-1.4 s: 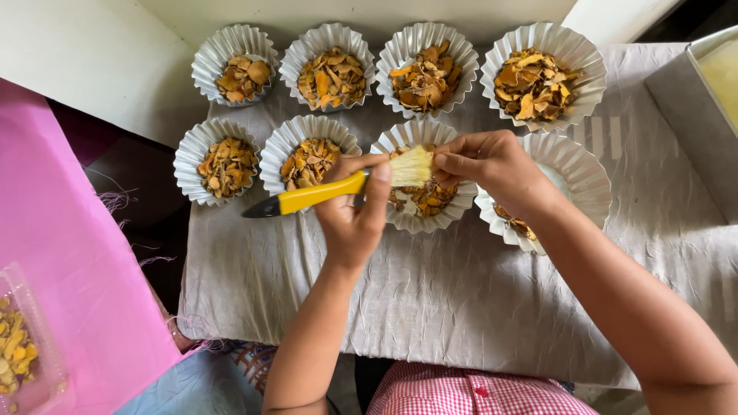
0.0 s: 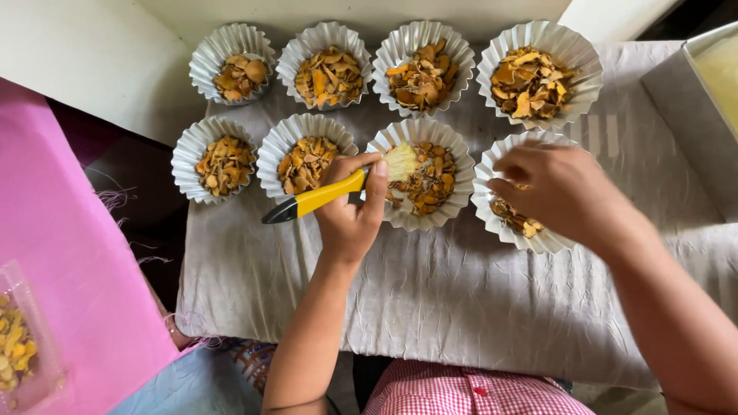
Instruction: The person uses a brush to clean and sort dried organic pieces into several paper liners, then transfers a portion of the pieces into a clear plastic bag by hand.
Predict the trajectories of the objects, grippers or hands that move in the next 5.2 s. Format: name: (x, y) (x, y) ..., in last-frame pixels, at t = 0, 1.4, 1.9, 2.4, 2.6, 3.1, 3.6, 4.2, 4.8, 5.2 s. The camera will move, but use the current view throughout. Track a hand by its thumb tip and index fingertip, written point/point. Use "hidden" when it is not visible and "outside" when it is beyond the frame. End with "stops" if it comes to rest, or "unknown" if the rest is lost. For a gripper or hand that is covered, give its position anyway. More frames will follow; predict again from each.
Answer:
yellow-handled brush: (341, 188) (332, 177) (337, 181) (331, 183) (329, 183) (342, 177) (343, 179) (327, 180) (338, 183) (339, 178)
left hand: (382, 170)/(379, 159) (373, 164)/(372, 155) (372, 164)/(369, 154) (366, 161)/(363, 152) (367, 163)/(366, 153) (382, 160)/(385, 150) (380, 163)/(379, 153) (362, 156)/(360, 147) (376, 162)/(375, 153) (396, 161)/(395, 150)
right hand: (490, 188)/(493, 177) (505, 178)/(489, 166) (516, 183)/(512, 152) (428, 182)/(434, 181) (439, 160)/(439, 159) (445, 158)/(441, 152) (551, 174)/(547, 159) (408, 203)/(412, 176) (418, 180)/(417, 175) (439, 155)/(429, 153)

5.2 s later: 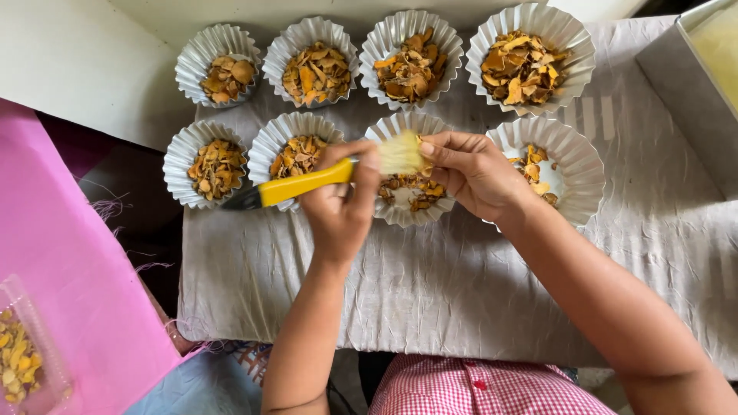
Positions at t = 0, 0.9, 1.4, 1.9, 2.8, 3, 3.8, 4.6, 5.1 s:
yellow-handled brush: (325, 176) (318, 166) (313, 165) (339, 165) (406, 189) (442, 195) (438, 186) (405, 157) (367, 159)
fluted metal tin: (539, 178) (539, 178) (539, 178) (539, 178) (534, 177) (548, 176) (603, 167) stops
pinch of dried orange slices: hidden hidden hidden hidden hidden hidden hidden (484, 152) (468, 146)
left hand: (381, 156)/(381, 145) (356, 149)/(357, 141) (350, 144)/(348, 137) (384, 149)/(383, 139) (430, 186)/(432, 163) (463, 197)/(464, 173) (473, 177)/(470, 149) (446, 146)/(445, 129) (414, 150)/(415, 141)
right hand: (429, 147)/(419, 146) (497, 156)/(499, 143) (411, 175)/(410, 170) (430, 146)/(427, 139) (492, 240)/(493, 202) (512, 236)/(521, 219) (540, 201)/(535, 176) (469, 161)/(467, 148) (473, 150)/(468, 146)

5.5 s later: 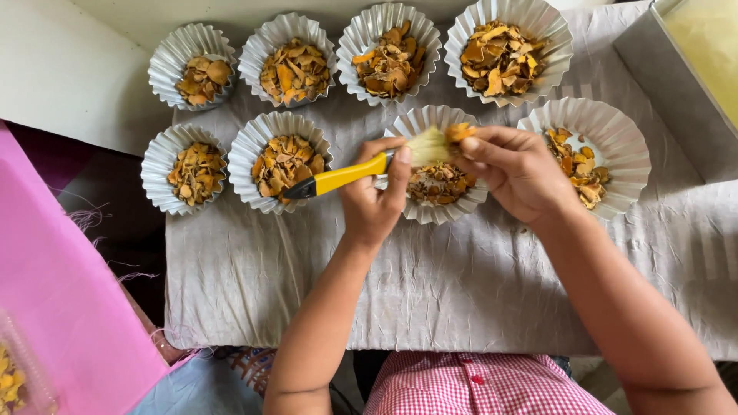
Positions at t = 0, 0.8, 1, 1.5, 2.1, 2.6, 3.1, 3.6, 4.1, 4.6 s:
yellow-handled brush: (368, 169) (363, 167) (366, 165) (372, 170) (346, 164) (345, 163) (351, 165) (358, 171) (342, 163) (350, 161)
left hand: (406, 155)/(406, 143) (399, 148)/(395, 134) (401, 148)/(396, 134) (410, 160)/(408, 148) (383, 148)/(380, 135) (381, 145)/(375, 129) (386, 146)/(380, 131) (402, 163)/(401, 149) (384, 153)/(387, 144) (389, 150)/(389, 140)
right hand: (466, 138)/(461, 132) (446, 196)/(450, 173) (448, 184)/(450, 181) (459, 144)/(449, 136) (560, 160)/(550, 144) (428, 192)/(417, 160) (437, 185)/(436, 164) (448, 153)/(440, 142) (497, 148)/(488, 138) (561, 147)/(557, 132)

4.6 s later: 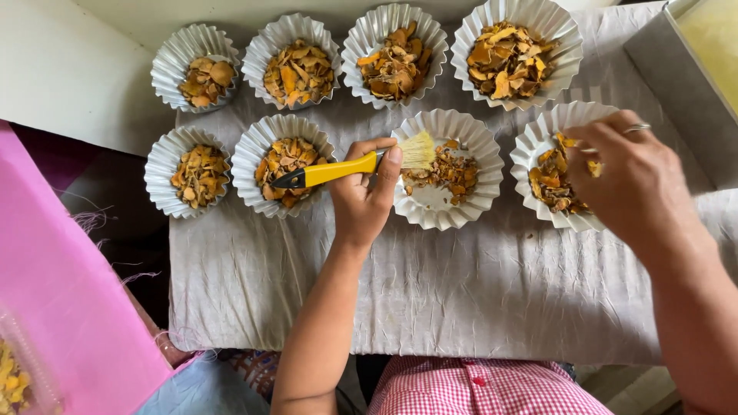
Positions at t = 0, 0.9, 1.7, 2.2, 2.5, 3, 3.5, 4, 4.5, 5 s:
left hand: (396, 156)/(395, 145) (390, 154)/(388, 140) (408, 159)/(407, 147) (401, 158)/(401, 149) (392, 150)/(389, 139) (385, 148)/(385, 139) (381, 148)/(380, 138) (376, 147)/(378, 139) (405, 161)/(404, 151) (397, 156)/(399, 149)
right hand: (571, 154)/(566, 138) (427, 182)/(434, 173) (458, 142)/(449, 136) (552, 176)/(557, 159) (457, 200)/(458, 183) (438, 165)/(440, 160) (409, 198)/(414, 174) (417, 188)/(416, 183) (446, 151)/(441, 140) (558, 165)/(554, 155)

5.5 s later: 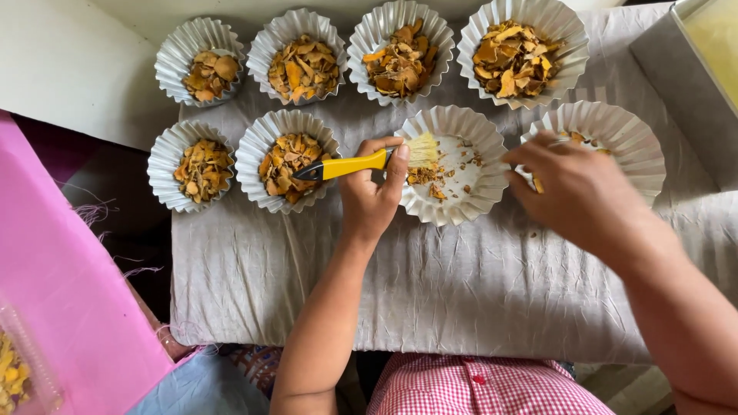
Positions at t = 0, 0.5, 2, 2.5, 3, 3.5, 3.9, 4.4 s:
yellow-handled brush: (367, 163) (366, 160) (365, 161) (366, 162) (369, 161) (370, 162) (391, 182) (371, 174)
left hand: (404, 152)/(403, 146) (403, 151)/(399, 140) (403, 151)/(399, 140) (403, 151)/(400, 141) (407, 152)/(404, 142) (408, 153)/(404, 142) (431, 174)/(430, 160) (411, 163)/(411, 152)
right hand: (509, 174)/(503, 154) (457, 170)/(466, 168) (458, 196)/(446, 196) (476, 191)/(470, 186) (465, 194)/(461, 178) (460, 192)/(459, 190) (463, 167)/(458, 155) (544, 162)/(540, 151)

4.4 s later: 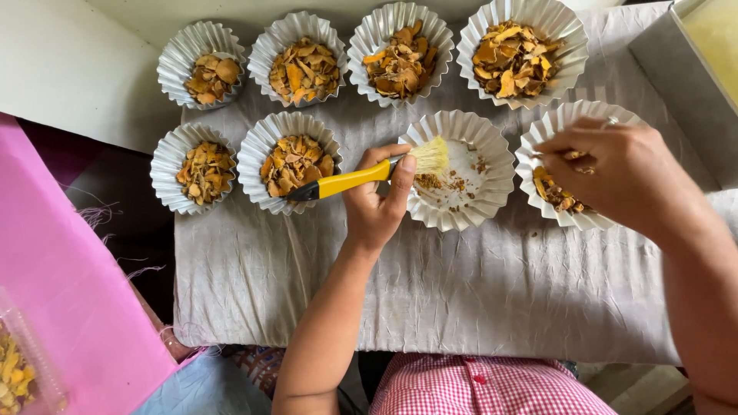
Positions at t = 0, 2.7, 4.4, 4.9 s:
yellow-handled brush: (370, 175) (511, 147) (293, 134) (299, 130)
fluted metal tin: (455, 171) hidden (710, 269) (710, 269)
left hand: (409, 164)/(409, 153) (515, 170)/(519, 171) (305, 154)/(287, 150) (312, 156)/(285, 145)

